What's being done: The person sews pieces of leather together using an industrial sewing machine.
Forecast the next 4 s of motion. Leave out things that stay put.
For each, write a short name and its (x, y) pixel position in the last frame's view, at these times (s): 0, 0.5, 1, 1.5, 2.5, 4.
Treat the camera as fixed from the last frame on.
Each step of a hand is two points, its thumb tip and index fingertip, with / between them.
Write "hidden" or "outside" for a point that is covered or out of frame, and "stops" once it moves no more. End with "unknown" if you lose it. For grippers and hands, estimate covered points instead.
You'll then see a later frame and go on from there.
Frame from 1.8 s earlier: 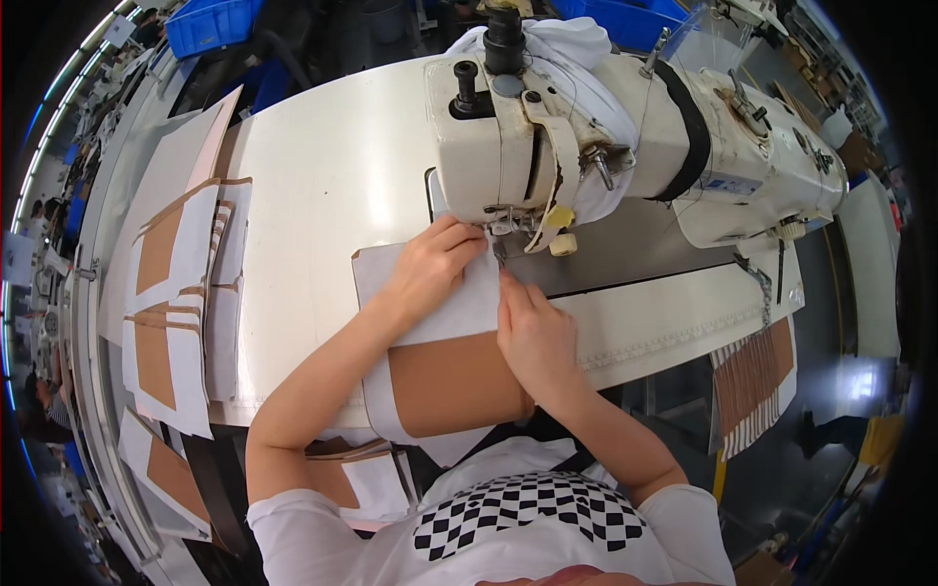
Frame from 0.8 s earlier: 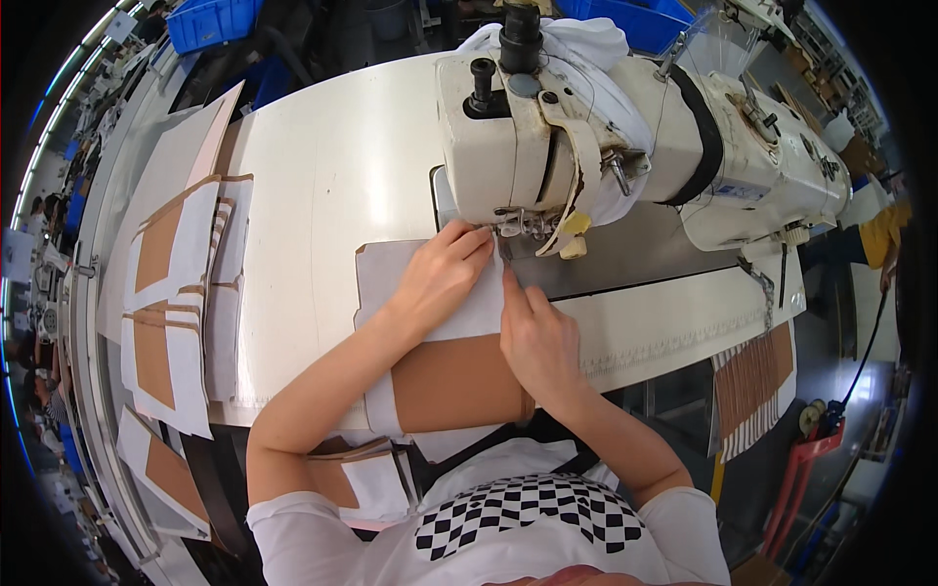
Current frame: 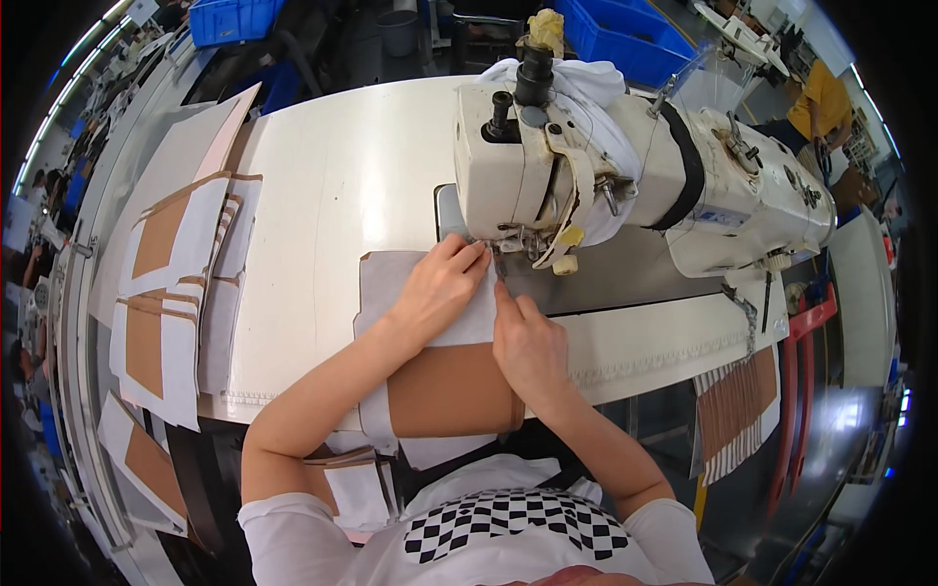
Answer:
brown leather panel with white backing: (446, 388) (446, 385) (447, 381) (448, 373) (447, 362) (444, 353)
left hand: (467, 277)/(483, 254) (461, 284)/(483, 264) (464, 276)/(479, 265) (468, 284)/(481, 272) (469, 293)/(482, 281) (469, 291)/(489, 276)

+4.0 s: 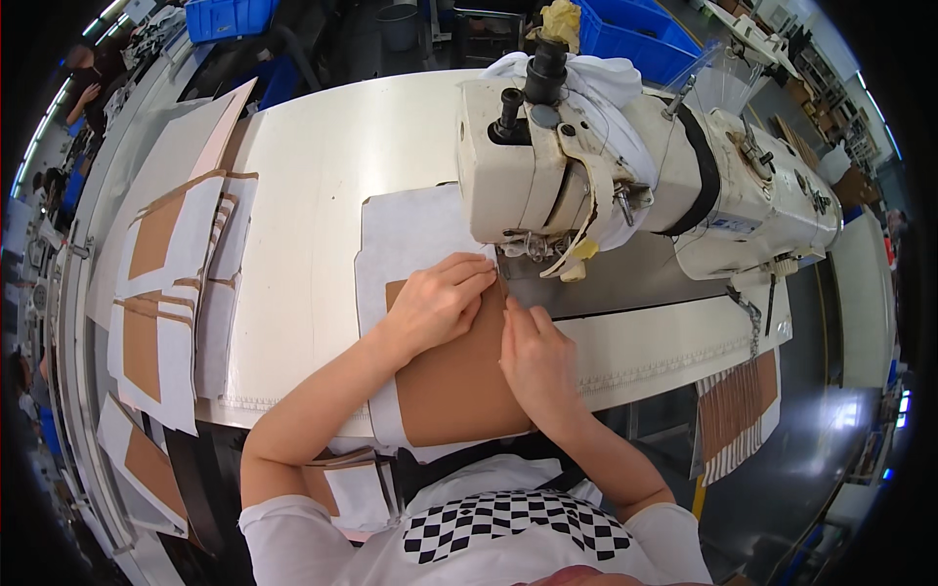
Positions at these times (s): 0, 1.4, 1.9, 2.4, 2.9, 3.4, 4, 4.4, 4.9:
brown leather panel with white backing: (444, 356) (440, 337) (439, 323) (441, 312) (438, 296) (437, 276) (436, 255) (435, 249) (431, 234)

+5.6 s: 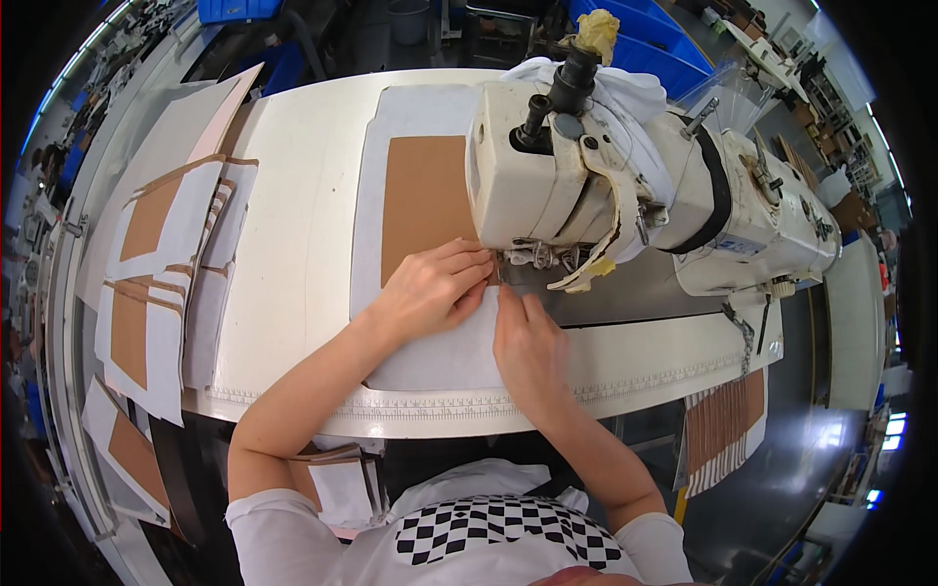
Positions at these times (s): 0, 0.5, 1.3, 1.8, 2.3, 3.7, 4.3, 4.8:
brown leather panel with white backing: (434, 207) (432, 196) (429, 160) (428, 131) (314, 168) (135, 461) stops
brown leather panel with white backing: (150, 218) (150, 218) (150, 218) (150, 218) (150, 218) (140, 230) (116, 274) (303, 288)
left hand: (475, 285)/(487, 272) (477, 284)/(490, 270) (479, 305)/(484, 293) (431, 204)/(426, 196) (239, 215)/(223, 222) (195, 254)/(182, 238) (90, 207)/(99, 203) (361, 380)/(367, 374)
right hand: (501, 308)/(504, 290) (502, 312)/(504, 295) (505, 324)/(504, 309) (518, 348)/(514, 330) (534, 353)/(527, 338) (534, 349)/(527, 336) (531, 348)/(524, 336) (384, 374)/(358, 350)

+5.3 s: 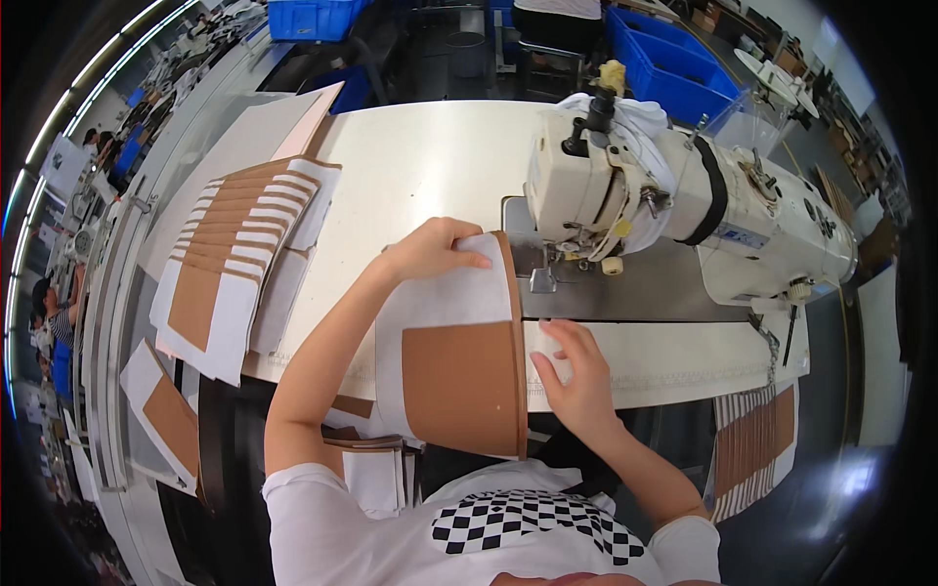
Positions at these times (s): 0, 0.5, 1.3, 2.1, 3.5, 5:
brown leather panel with white backing: (457, 381) (485, 394) (487, 390) (490, 378) (495, 351) (495, 323)
left hand: (474, 265)/(467, 249) (511, 291)/(538, 277) (514, 279)/(537, 265) (518, 284)/(536, 270) (530, 294)/(541, 281) (534, 292)/(542, 276)
right hand: (528, 365)/(537, 337) (537, 320)/(554, 326) (552, 342)/(556, 303) (552, 322)/(554, 291) (548, 312)/(557, 291) (550, 325)/(556, 299)

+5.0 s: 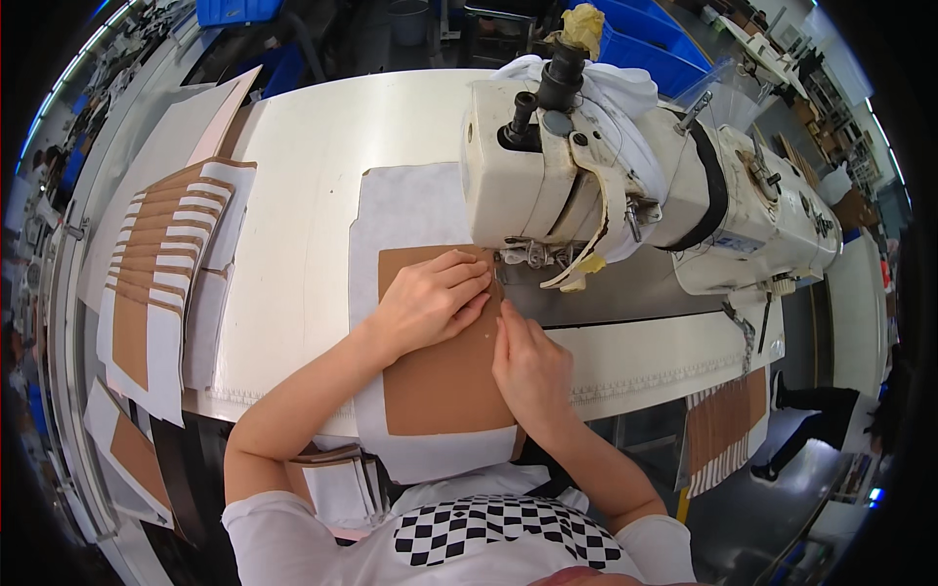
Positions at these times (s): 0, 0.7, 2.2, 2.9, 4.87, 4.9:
brown leather panel with white backing: (437, 334) (437, 310) (435, 264) (433, 239) (424, 175) (424, 169)
left hand: (480, 294)/(488, 276) (481, 288)/(488, 272) (480, 301)/(488, 287) (478, 290)/(490, 275) (484, 305)/(486, 294) (483, 306)/(487, 294)

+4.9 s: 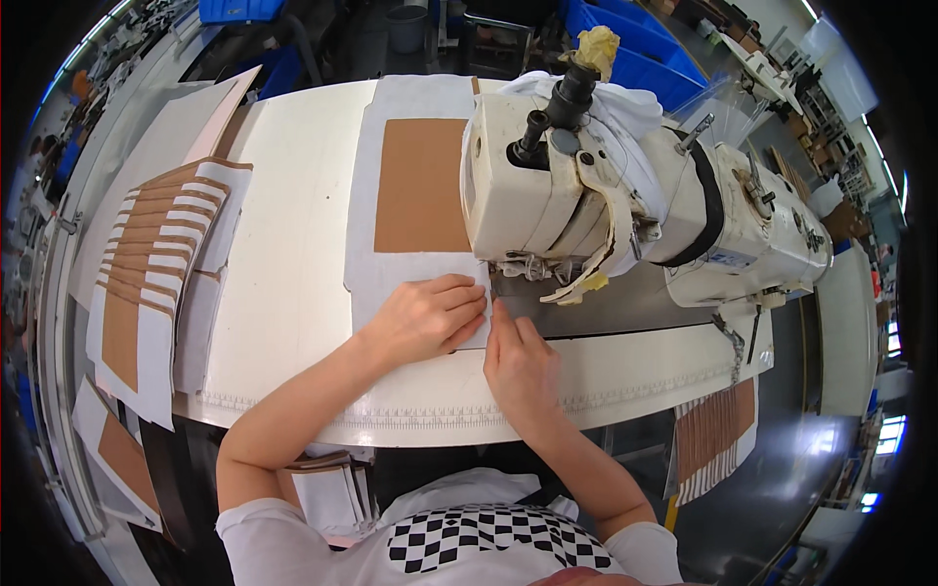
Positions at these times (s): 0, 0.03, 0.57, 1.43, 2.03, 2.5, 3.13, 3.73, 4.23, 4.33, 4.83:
brown leather panel with white backing: (425, 185) (425, 179) (429, 145) (198, 513) (110, 497) stops
brown leather panel with white backing: (120, 340) (120, 340) (120, 340) (120, 340) (120, 340) (123, 342) (122, 337) (118, 336) (118, 334) (122, 328) (66, 298)
left hand: (477, 315)/(479, 304) (476, 315)/(480, 303) (461, 284)/(466, 273) (215, 533)/(208, 525) (173, 364)/(151, 350) (181, 329)/(165, 309) (180, 312)/(168, 299) (190, 315)/(174, 295) (173, 320)/(159, 320) (162, 319)/(152, 315) (89, 271)/(89, 258)
right hand: (500, 333)/(500, 303) (500, 332)/(500, 303) (511, 345)/(511, 322) (520, 357)/(513, 343) (525, 355)/(519, 342) (523, 359)/(517, 346) (522, 363)/(517, 350) (518, 365)/(513, 350) (520, 363)/(513, 350) (521, 363)/(515, 350) (510, 360)/(499, 347)

